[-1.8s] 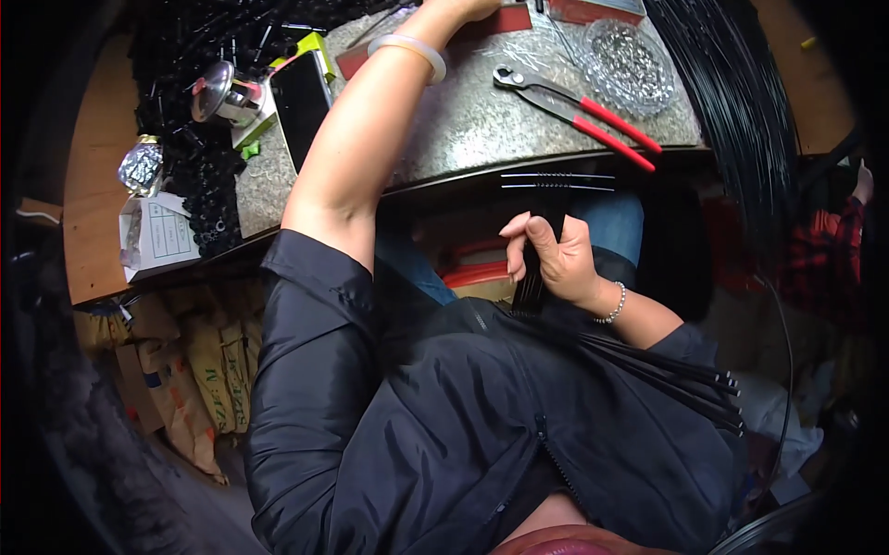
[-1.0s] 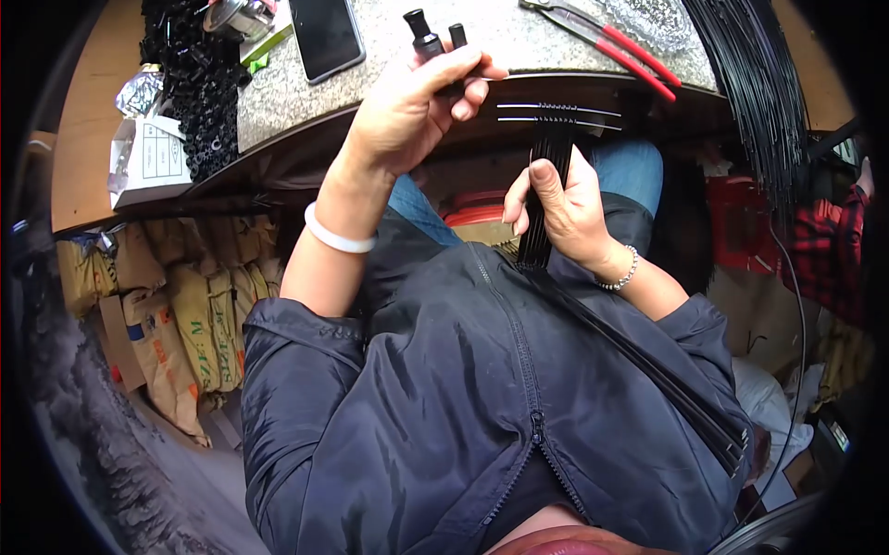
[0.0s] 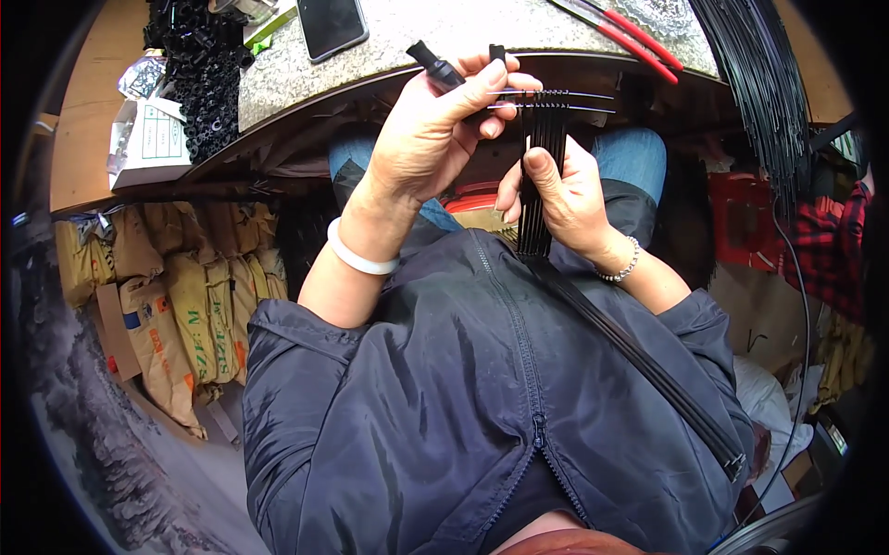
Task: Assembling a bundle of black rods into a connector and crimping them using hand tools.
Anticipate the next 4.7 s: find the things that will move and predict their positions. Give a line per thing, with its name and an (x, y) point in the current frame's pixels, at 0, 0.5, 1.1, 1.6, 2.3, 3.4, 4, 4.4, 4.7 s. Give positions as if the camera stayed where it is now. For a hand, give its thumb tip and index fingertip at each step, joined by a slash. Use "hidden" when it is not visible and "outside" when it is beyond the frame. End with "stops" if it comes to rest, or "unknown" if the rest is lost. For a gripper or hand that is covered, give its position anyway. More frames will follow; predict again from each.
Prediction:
thick black plastic connector: (439, 71) (438, 74) (432, 107) (435, 106) (442, 98) (450, 91) (501, 36) (469, 28) (427, 112)
slim black plastic connector: (497, 61) (504, 67) (517, 76) (510, 78) (504, 78) (511, 79) (503, 77) stops
left hand: (491, 65)/(515, 51) (497, 71)/(518, 60) (507, 102)/(516, 68) (507, 106)/(511, 71) (497, 99)/(511, 91) (501, 93)/(512, 88) (528, 42)/(550, 60) (504, 33)/(515, 40) (482, 106)/(476, 93)
right hand: (537, 150)/(510, 144) (534, 148)/(515, 150) (530, 143)/(510, 136) (541, 132)/(502, 138) (543, 123)/(496, 153) (546, 108)/(508, 173) (535, 112)/(506, 182) stops

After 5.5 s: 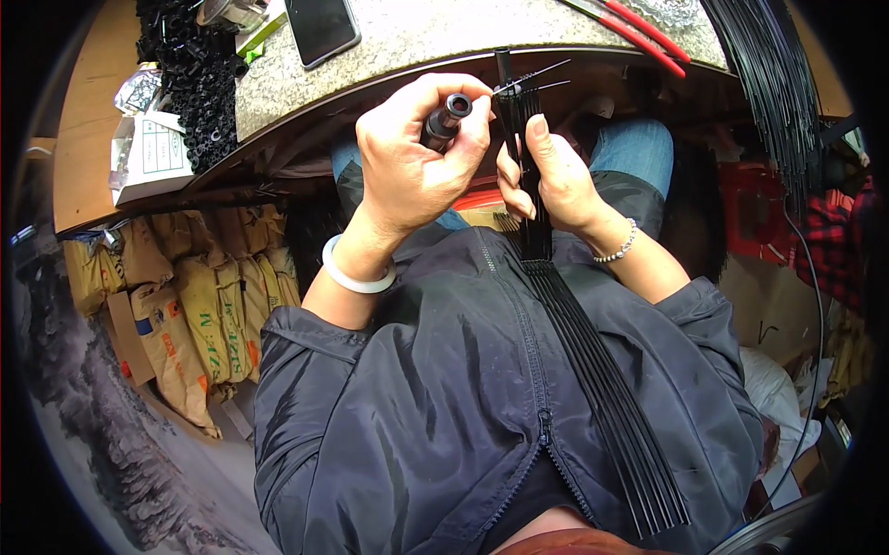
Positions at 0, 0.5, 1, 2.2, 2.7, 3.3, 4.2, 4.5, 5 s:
bundle of black rods with tie wires: (536, 253) (536, 253) (536, 254) (536, 251) (536, 252) (533, 252) (530, 252) (530, 251) (555, 289)
thick black plastic connector: (443, 123) (449, 123) (430, 125) (490, 30) (487, 34) (486, 40) (520, 53) (528, 59) (587, 168)
left hand: (483, 110)/(478, 96) (479, 116)/(476, 93) (477, 110)/(471, 95) (494, 33)/(512, 26) (493, 51)/(513, 62) (506, 60)/(510, 64) (532, 123)/(532, 65) (533, 138)/(537, 74) (546, 220)/(557, 169)

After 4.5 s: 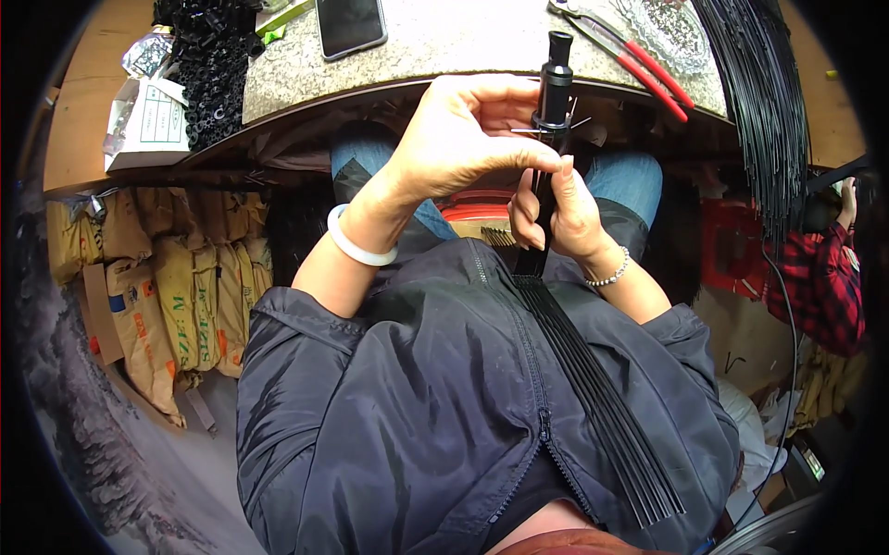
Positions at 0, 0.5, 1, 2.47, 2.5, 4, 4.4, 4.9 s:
bundle of black rods with tie wires: (529, 266) (553, 304) (558, 89) (489, 135) (490, 135) (496, 132) (498, 137) (487, 141)
thick black plastic connector: (554, 87) (595, 196) outside (514, 26) (513, 26) (506, 31) (490, 26) (475, 34)
left hand: (547, 162)/(559, 102) (556, 240)/(571, 194) (479, 18)/(558, 30) (513, 77)/(513, 41) (513, 79)/(513, 43) (505, 79)/(500, 42) (498, 84)/(490, 31) (476, 94)/(480, 35)
right hand: (573, 154)/(530, 210) (575, 234)/(522, 244) (574, 85)/(527, 135) (537, 117)/(519, 99) (535, 115)/(519, 98) (514, 100)/(502, 86) (511, 117)/(510, 98) (502, 114)/(497, 104)

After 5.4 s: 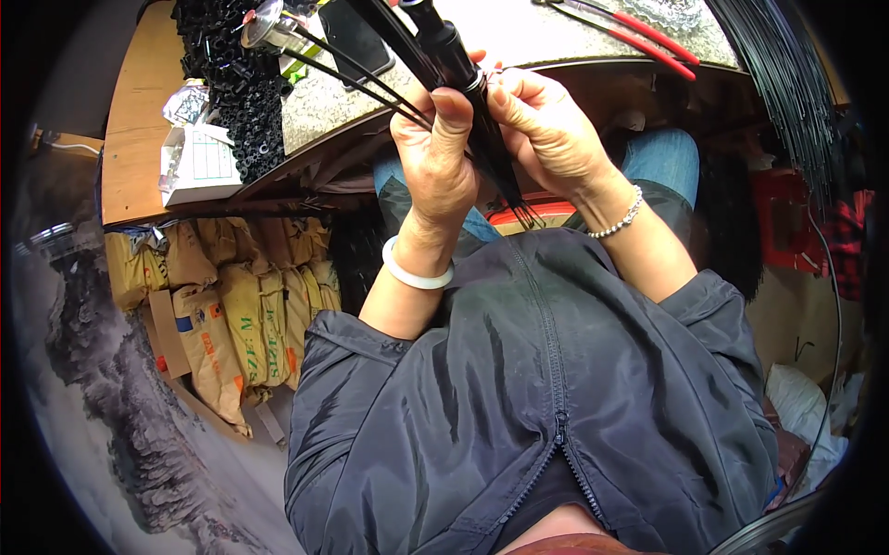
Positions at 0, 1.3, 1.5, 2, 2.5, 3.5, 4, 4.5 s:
bundle of black rods with tie wires: (482, 136) (433, 127) (424, 123) (430, 122) (407, 103) (409, 96) (406, 127) (416, 130)
thick black plastic connector: (446, 51) (380, 68) (371, 67) (380, 71) (362, 55) (366, 41) (366, 67) (378, 65)
red-handled pincers: (611, 26) (611, 26) (611, 26) (611, 26) (602, 24) (538, 82) (529, 155) (549, 178)
left hand: (432, 102)/(458, 51) (478, 76)/(490, 55) (461, 70)/(470, 45) (477, 80)/(488, 58) (444, 62)/(452, 37) (440, 69)/(440, 39) (453, 89)/(454, 55) (473, 91)/(473, 53)
right hand: (499, 96)/(489, 104) (489, 126)/(491, 120) (485, 130)/(489, 117) (515, 103)/(519, 112) (636, 56)/(640, 45) (615, 130)/(616, 90) (599, 239)/(570, 165) (620, 269)/(578, 216)

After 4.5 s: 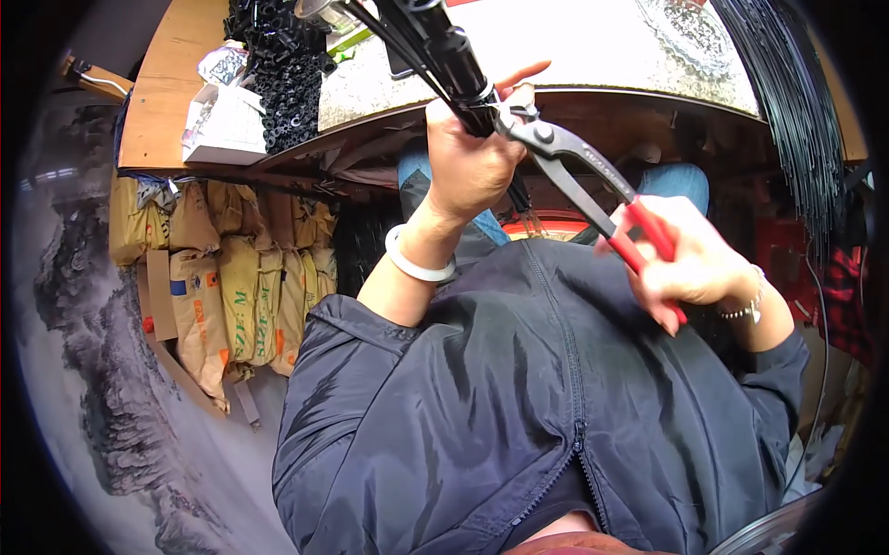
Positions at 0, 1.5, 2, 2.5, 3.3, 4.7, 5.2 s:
bundle of black rods with tie wires: (475, 122) (521, 111) (539, 118) (477, 100) (499, 103) (503, 125) (506, 130)
thick black plastic connector: (451, 54) (505, 39) (526, 42) (443, 37) (476, 31) (487, 63) (494, 69)
red-handled pincers: (590, 187) (643, 52) (655, 46) (653, 89) (639, 107) (610, 175) (617, 160)
left hand: (535, 97)/(540, 64) (578, 87)/(587, 72) (594, 114)/(608, 88) (530, 59)/(537, 28) (547, 79)/(549, 49) (563, 98)/(567, 59) (555, 112)/(563, 62)
right hand: (639, 279)/(605, 228) (569, 120)/(575, 68) (574, 126)/(579, 88) (675, 148)/(676, 115) (686, 166)/(710, 159) (646, 304)/(614, 224) (666, 218)/(629, 200)

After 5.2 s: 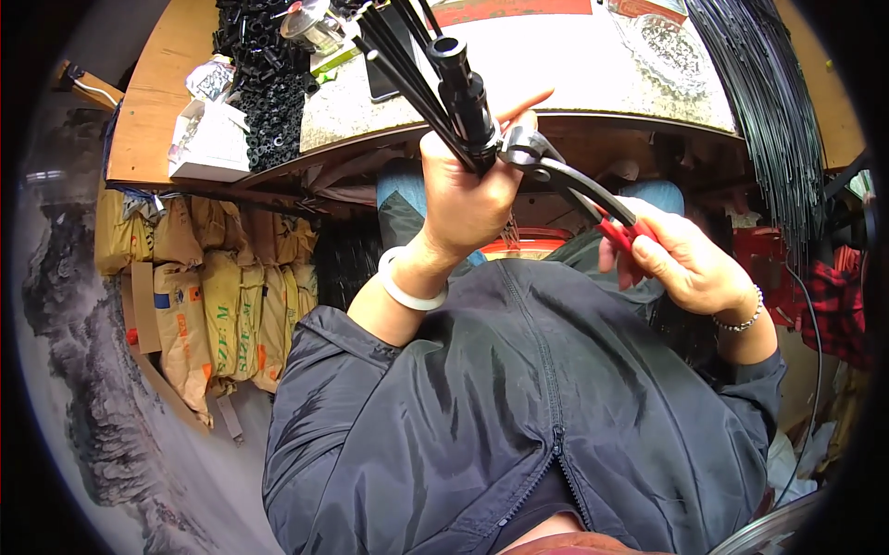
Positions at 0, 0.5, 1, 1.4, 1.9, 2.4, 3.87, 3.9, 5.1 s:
bundle of black rods with tie wires: (476, 160) (504, 151) (437, 145) (464, 138) (517, 164) (496, 159) (433, 136) (435, 133) (450, 130)
thick black plastic connector: (465, 100) (495, 94) (391, 93) (436, 82) (520, 103) (476, 94) (398, 74) (403, 74) (453, 54)
red-handled pincers: (579, 190) (591, 186) (656, 40) (672, 37) (712, 85) (574, 287) (573, 120) (574, 135) (586, 142)
left hand: (523, 141)/(533, 91) (541, 127)/(549, 88) (502, 103)/(511, 70) (516, 98)/(524, 65) (574, 130)/(581, 86) (551, 146)/(571, 90) (478, 94)/(491, 61) (481, 97)/(494, 62) (498, 102)/(516, 92)
right hand: (632, 241)/(596, 223) (601, 221)/(609, 236) (677, 61)/(692, 56) (692, 56)/(695, 48) (627, 97)/(608, 99) (531, 166)/(543, 135) (599, 179)/(562, 156) (598, 189)/(566, 164) (606, 187)/(628, 192)

